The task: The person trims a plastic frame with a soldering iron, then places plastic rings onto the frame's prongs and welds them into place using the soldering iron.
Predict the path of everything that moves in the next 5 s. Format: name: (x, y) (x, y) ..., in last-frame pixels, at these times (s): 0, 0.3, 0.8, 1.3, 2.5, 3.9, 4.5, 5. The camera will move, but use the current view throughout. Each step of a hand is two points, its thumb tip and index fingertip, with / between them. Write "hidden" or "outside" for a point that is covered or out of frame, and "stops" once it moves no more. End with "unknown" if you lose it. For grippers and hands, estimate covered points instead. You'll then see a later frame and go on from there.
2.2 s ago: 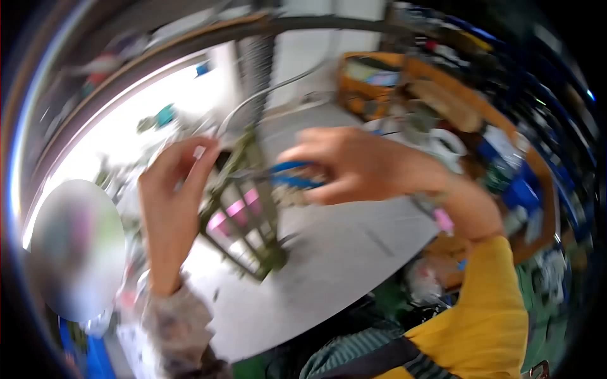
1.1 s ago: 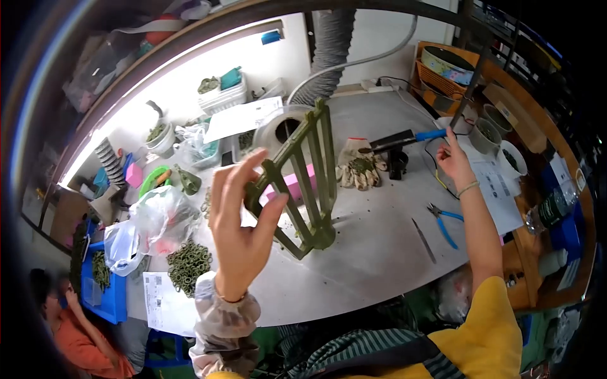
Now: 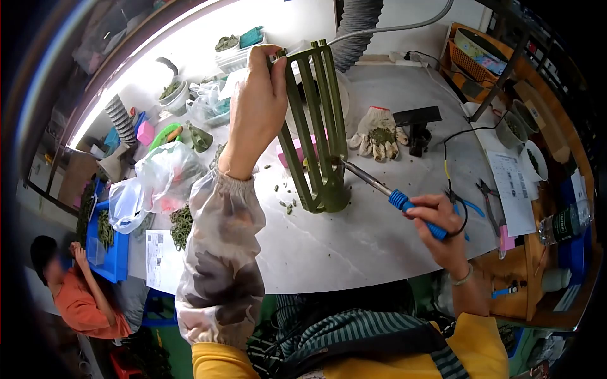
green slotted plastic frame: (316, 128) (316, 128) (317, 129) (317, 132) (313, 134) (310, 148) (305, 146) (318, 132)
blue-handled soldering iron: (398, 199) (407, 205) (396, 201) (393, 228) (383, 235) (365, 261) (384, 231) (399, 259)
left hand: (283, 61)/(273, 55) (285, 62)/(276, 57) (289, 61)/(279, 55) (285, 64)/(274, 61) (280, 68)/(267, 69) (239, 145)/(231, 128) (270, 179)/(276, 178) (297, 152)/(302, 148)
right hand: (417, 221)/(411, 212) (427, 228)/(422, 220) (411, 237)/(405, 226) (409, 257)/(405, 246) (397, 273)/(391, 268) (382, 290)/(382, 281) (398, 253)/(398, 242) (414, 284)/(411, 279)

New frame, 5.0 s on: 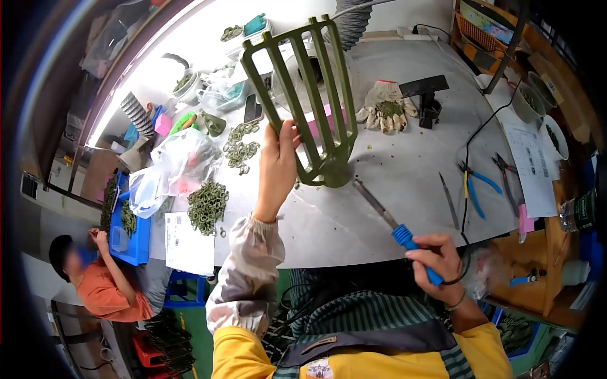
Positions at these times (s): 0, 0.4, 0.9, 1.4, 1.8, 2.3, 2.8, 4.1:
green slotted plastic frame: (311, 104) (314, 103) (315, 102) (312, 103) (273, 148) (356, 207) (361, 196) (361, 196)
blue-handled soldering iron: (400, 233) (370, 235) (372, 248) (383, 244) (443, 204) (459, 131) (447, 107) (348, 204)
left hand: (286, 124)/(293, 119) (294, 110)/(297, 109) (297, 103)/(300, 106) (290, 102)/(297, 104) (229, 153)/(241, 156) (306, 196)/(317, 207) (278, 169)/(278, 164) (299, 202)/(297, 197)
right hand: (415, 260)/(409, 253) (386, 264)/(377, 257) (387, 276)/(376, 271) (399, 270)/(388, 264) (454, 237)/(451, 228) (485, 144)/(478, 140) (472, 116)/(464, 111) (365, 220)/(357, 205)

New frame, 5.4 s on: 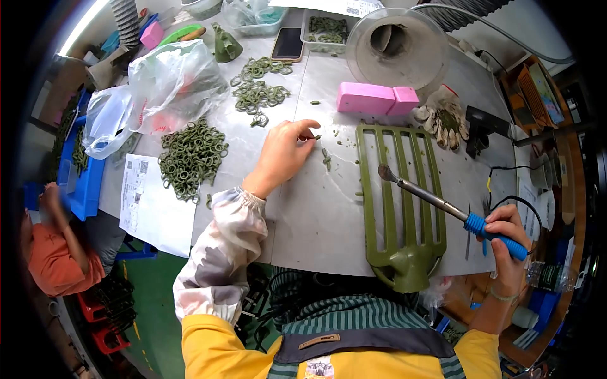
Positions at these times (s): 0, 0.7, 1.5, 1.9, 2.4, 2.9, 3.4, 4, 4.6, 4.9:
blue-handled soldering iron: (472, 222) (462, 184) (429, 165) (448, 171) (458, 182) (449, 182) (429, 176) (454, 182) (455, 187) (454, 190)
small green plastic peg: (316, 137) (315, 136) (351, 136) stops
small green plastic peg: hidden hidden hidden hidden hidden (307, 137) (352, 140) stops
small green plastic peg: (315, 102) (315, 102) (315, 102) (315, 102) (315, 102) (315, 102) (315, 102) (316, 115) (316, 129) (305, 126)
left hand: (312, 140)/(314, 136) (311, 141)/(316, 135) (346, 136)/(347, 132) (346, 131)/(347, 126) (323, 164)/(331, 156) (303, 138)/(304, 132) (347, 141)/(348, 136) (319, 103)/(322, 95) (313, 132)/(315, 126) (301, 127)/(303, 124)
right hand: (492, 242)/(487, 228) (486, 201)/(479, 190) (451, 185)/(445, 173) (469, 190)/(464, 178) (479, 202)/(475, 190) (471, 201)/(467, 190) (451, 196)/(446, 183) (474, 201)/(471, 190) (475, 207)/(472, 194) (474, 208)/(471, 197)

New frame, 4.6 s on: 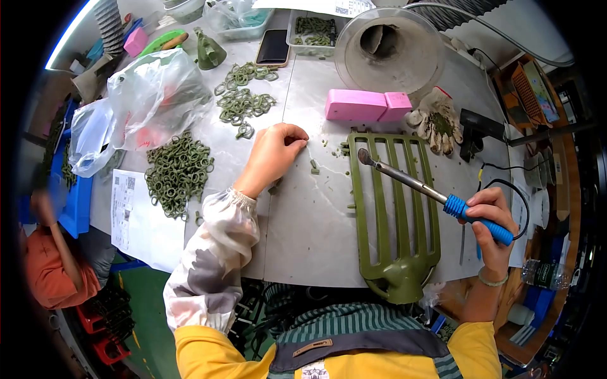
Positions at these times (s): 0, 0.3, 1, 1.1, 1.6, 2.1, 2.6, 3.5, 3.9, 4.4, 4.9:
blue-handled soldering iron: (451, 205) (450, 207) (428, 201) (433, 202) (481, 201) (486, 209) (483, 212) (457, 192) (445, 178) (462, 186) (469, 199)
small green plastic peg: (305, 139) (293, 137) (346, 154) (347, 154) (349, 160) hidden hidden hidden hidden hidden hidden
green plastic ring: hidden hidden hidden hidden hidden hidden (220, 164) (345, 146) (356, 149) (352, 144) (353, 144)
left hand: (302, 143)/(304, 136) (289, 138)/(291, 135) (341, 158)/(343, 153) (341, 158)/(343, 152) (351, 268)/(370, 242) (262, 165)/(268, 158) (225, 154)/(218, 153) (352, 148)/(353, 141) (360, 146)/(363, 136) (359, 143)/(364, 130) (293, 198)/(299, 183)
right hand: (471, 225)/(469, 212) (470, 227)/(468, 214) (450, 223)/(446, 210) (453, 224)/(451, 210) (501, 220)/(495, 217) (507, 230)/(500, 228) (508, 235)/(497, 233) (490, 196)/(474, 193) (479, 178)/(462, 179) (499, 182)/(481, 184) (507, 196)/(490, 199)

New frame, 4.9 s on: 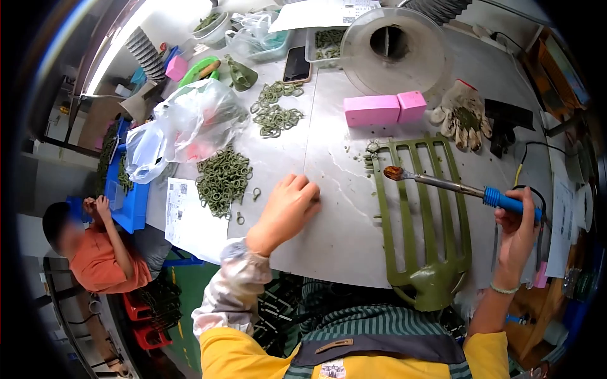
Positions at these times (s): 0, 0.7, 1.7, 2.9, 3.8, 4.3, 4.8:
blue-handled soldering iron: (488, 196) (487, 197) (497, 206) (465, 185) (476, 199) (472, 191) (478, 195)
small heap of green plastic rings: (277, 111) (289, 138) (305, 159) stops
green plastic ring: hidden hidden hidden hidden (298, 123) (379, 165) (379, 159)
left hand: (316, 199)/(320, 186) (288, 131)/(293, 124) (300, 119)/(294, 109) (378, 156)/(380, 149) (293, 126)/(298, 119) (376, 162)/(381, 155) (380, 162)/(382, 152)
right hand: (530, 190)/(512, 195) (530, 190)/(511, 196) (539, 203)/(520, 205) (505, 180)/(486, 184) (520, 191)/(501, 196) (511, 185)/(494, 189) (518, 184)/(500, 190)

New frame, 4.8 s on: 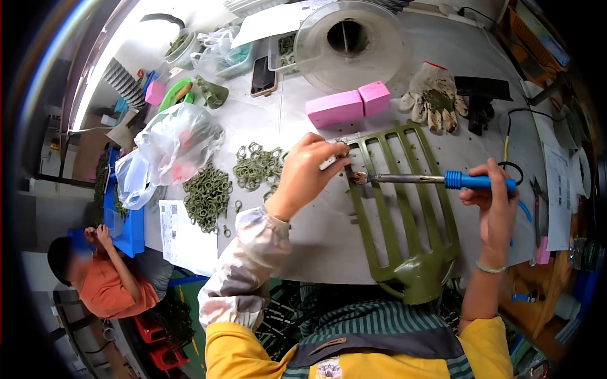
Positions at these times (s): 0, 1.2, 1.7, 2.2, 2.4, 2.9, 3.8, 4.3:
blue-handled soldering iron: (451, 179) (438, 176) (454, 192) (457, 192) (454, 189) (457, 189) (461, 199) (451, 192)
green plastic ring: hidden hidden hidden (315, 170) (346, 177) stops
green plastic ring: hidden hidden hidden hidden hidden hidden (309, 185) (358, 190)
left hand: (345, 160)/(345, 150) (345, 171)/(350, 160) (280, 148)/(281, 134) (312, 172)/(316, 162) (341, 180)/(346, 172) (349, 179)/(352, 172) (310, 187)/(309, 176) (351, 188)/(355, 178)
right hand: (494, 161)/(475, 170) (481, 161)/(462, 168) (501, 172)/(481, 182) (503, 174)/(483, 182) (498, 173)/(479, 180) (500, 169)/(481, 179) (508, 181)/(488, 189) (496, 175)/(476, 182)

